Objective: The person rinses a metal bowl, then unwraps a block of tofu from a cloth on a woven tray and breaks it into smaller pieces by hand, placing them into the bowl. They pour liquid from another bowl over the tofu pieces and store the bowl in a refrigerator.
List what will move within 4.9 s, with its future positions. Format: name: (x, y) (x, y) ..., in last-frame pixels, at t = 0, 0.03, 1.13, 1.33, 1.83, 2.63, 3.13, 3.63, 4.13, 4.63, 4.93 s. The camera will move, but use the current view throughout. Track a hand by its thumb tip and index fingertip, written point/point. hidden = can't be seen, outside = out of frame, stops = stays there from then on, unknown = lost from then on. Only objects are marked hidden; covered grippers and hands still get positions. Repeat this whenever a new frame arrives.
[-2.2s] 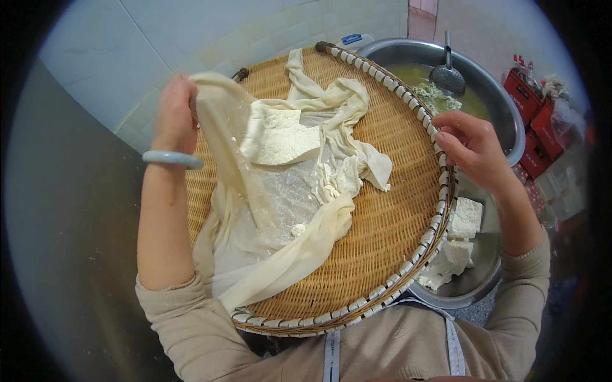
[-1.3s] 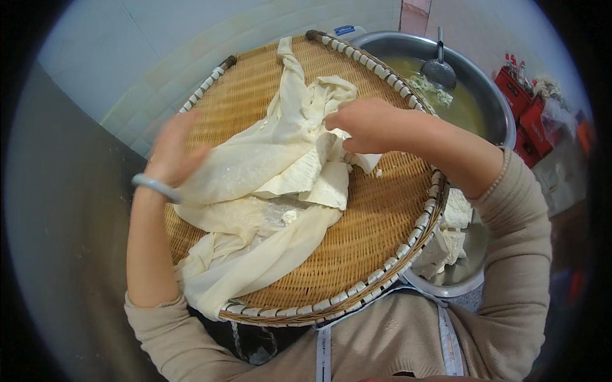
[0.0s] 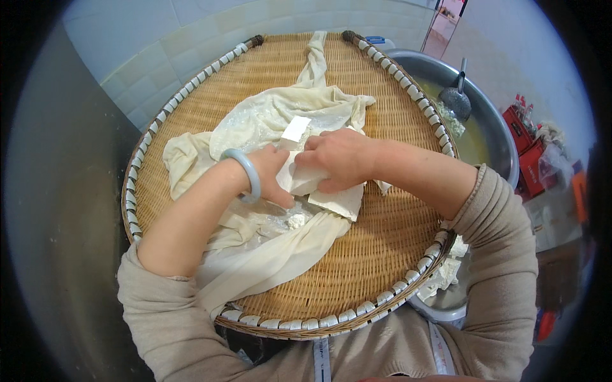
large tofu slab: (301, 176) (301, 176) (515, 177) (489, 253) (459, 241) (459, 241) (459, 241) (459, 241) (459, 241) (459, 241) hidden
rectangular tofu piece: hidden hidden (285, 166) (282, 165) (285, 165) (246, 97) (493, 257) (434, 209) (459, 208) stops
wedge-shaped tofu piece: hidden hidden (349, 146) (349, 146) (349, 146) (349, 146) (349, 146) (335, 129) (354, 111) (487, 252) (459, 244)
left hand: (284, 193)/(279, 161) (287, 195)/(282, 159) (286, 186)/(285, 146) (284, 185)/(284, 147) (283, 183)/(284, 148) (267, 81)/(274, 68) (452, 124)/(420, 95) (348, 146)/(327, 118) (359, 124)/(360, 104) (365, 187)/(362, 136) (325, 207)/(333, 162)
right hand: (330, 187)/(306, 163) (329, 185)/(306, 163) (540, 166)/(526, 145) (505, 234)/(496, 218) (432, 266)/(432, 240) (488, 240)/(482, 213) (502, 250)/(492, 218) (438, 227)/(439, 200) (470, 210)/(473, 190) (487, 259)/(478, 224) (451, 265)/(466, 230)

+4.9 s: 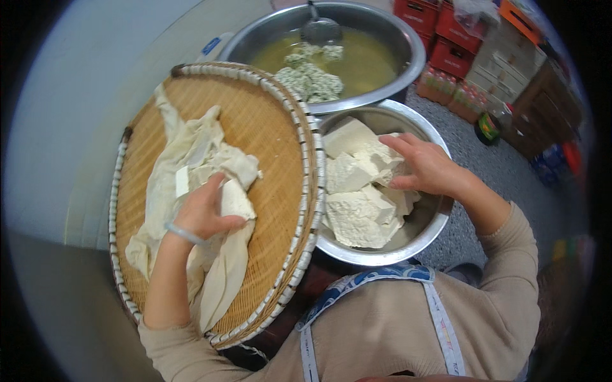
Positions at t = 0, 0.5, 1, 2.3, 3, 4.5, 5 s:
woven bamboo tray: (217, 201) (217, 201) (217, 201) (217, 201) (217, 201) (175, 188) (189, 157)
cream cheesecloth: (196, 205) (196, 205) (196, 205) (196, 205) (196, 205) (166, 186) (492, 125)
square tofu piece: (235, 201) (214, 222) (400, 159) (374, 138) hidden hidden hidden
small tofu block: (185, 181) (185, 181) hidden (377, 176) (388, 156) stops
left hand: (237, 221)/(222, 181) (219, 210)/(213, 191) (201, 126)/(184, 114) (202, 168)/(194, 161) (312, 120)/(321, 91) (113, 298)/(94, 303) (174, 317)/(166, 293)
right hand: (397, 183)/(387, 140) (406, 143)/(398, 117) (405, 152)/(384, 127) (386, 173)/(378, 151) (415, 115)/(413, 99) (267, 85)/(271, 86) (310, 54)/(307, 49)

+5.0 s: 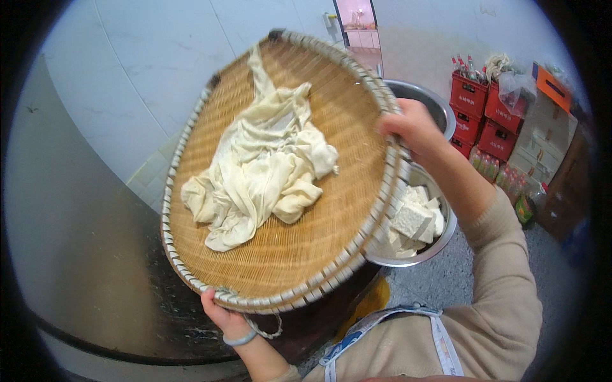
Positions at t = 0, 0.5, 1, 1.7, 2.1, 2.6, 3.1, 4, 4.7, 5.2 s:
woven bamboo tray: (282, 174) (508, 216) (520, 209) (516, 203) (514, 209) (517, 209) (516, 207) (525, 234) (565, 292) (553, 253)
left hand: (206, 286)/(207, 267) (461, 297)/(456, 263) (483, 228)/(482, 213) (457, 242)/(453, 231) (450, 261)/(447, 251) (448, 259)/(447, 255) (447, 260)/(446, 253) (475, 289)/(472, 286) unknown
right hand: (384, 128)/(382, 125) (577, 221)/(571, 214) (557, 267)/(556, 267) (556, 251)/(557, 250) (549, 253)/(549, 252) (555, 248)/(555, 248) (555, 250)/(554, 250) (552, 245)/(551, 245) (579, 249)/(576, 245) (566, 187)/(558, 188)

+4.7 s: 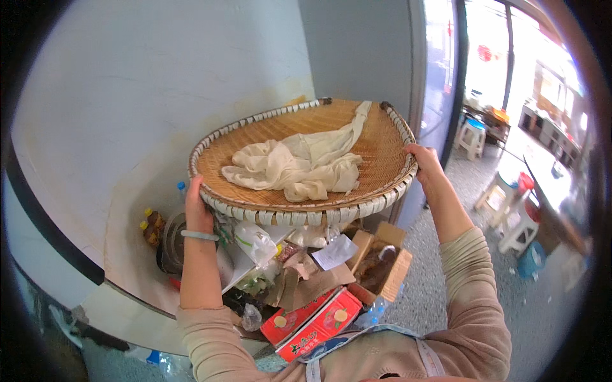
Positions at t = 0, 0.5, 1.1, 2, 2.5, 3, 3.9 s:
woven bamboo tray: (306, 162) (288, 138) (284, 135) hidden hidden hidden hidden
left hand: (195, 177)/(207, 170) (214, 138)/(214, 147) outside unknown
right hand: (406, 147)/(404, 150) (369, 111)/(365, 119) (331, 343)/(329, 339) outside unknown

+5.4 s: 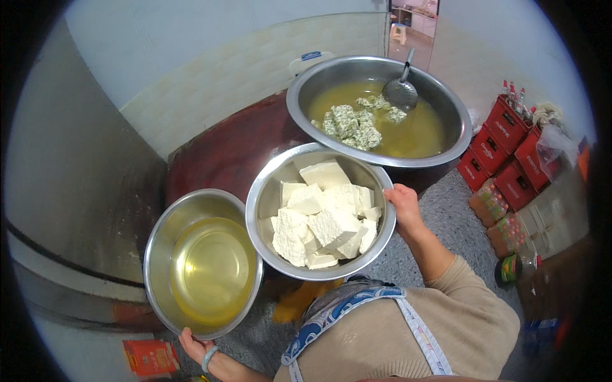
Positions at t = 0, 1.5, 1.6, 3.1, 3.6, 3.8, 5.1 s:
steel bowl of tofu pieces: (320, 211) (275, 191) stops
shiny steel basin for liquid: (203, 265) (338, 364) (341, 365) (316, 367) (285, 352) (280, 349) (259, 155)
left hand: (184, 326)/(183, 322) outside outside unknown
right hand: (384, 191)/(380, 195) (337, 282)/(336, 281) (335, 284)/(332, 282) (330, 254)/(333, 262) (324, 251)/(322, 259) (323, 251)/(323, 260) (307, 250)/(316, 262)

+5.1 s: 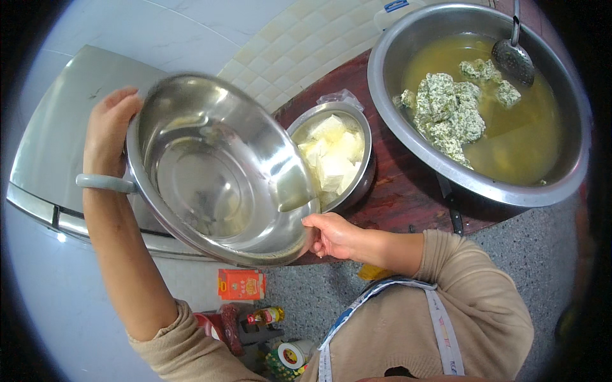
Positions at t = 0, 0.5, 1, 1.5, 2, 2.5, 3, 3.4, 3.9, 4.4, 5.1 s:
steel bowl of tofu pieces: (330, 156) (330, 156) (330, 156) (330, 156) (330, 156) (330, 156) (328, 158) (320, 174) (289, 223) (285, 227) (285, 227)
shiny steel basin for liquid: (222, 170) (207, 162) (180, 139) (231, 126) (262, 131) (284, 125) (276, 125) stops
left hand: (137, 99)/(142, 92) (113, 130)/(114, 128) (118, 166)/(122, 168) (186, 137)/(183, 139) (219, 141)/(220, 145) (250, 155)/(256, 155) (281, 166)/(288, 160) (278, 198)/(278, 188) (246, 231)/(248, 220) (257, 270)/(265, 268) (307, 316)/(307, 316)
right hand: (303, 220)/(305, 232) (295, 218)/(296, 230) (325, 184)/(309, 160) (342, 131)/(343, 108) (337, 127)/(349, 124) (338, 128)/(349, 129) (374, 151)/(383, 154) (366, 151)/(366, 150) (329, 229)/(331, 229) (325, 218)/(328, 204) (426, 301)/(425, 294)

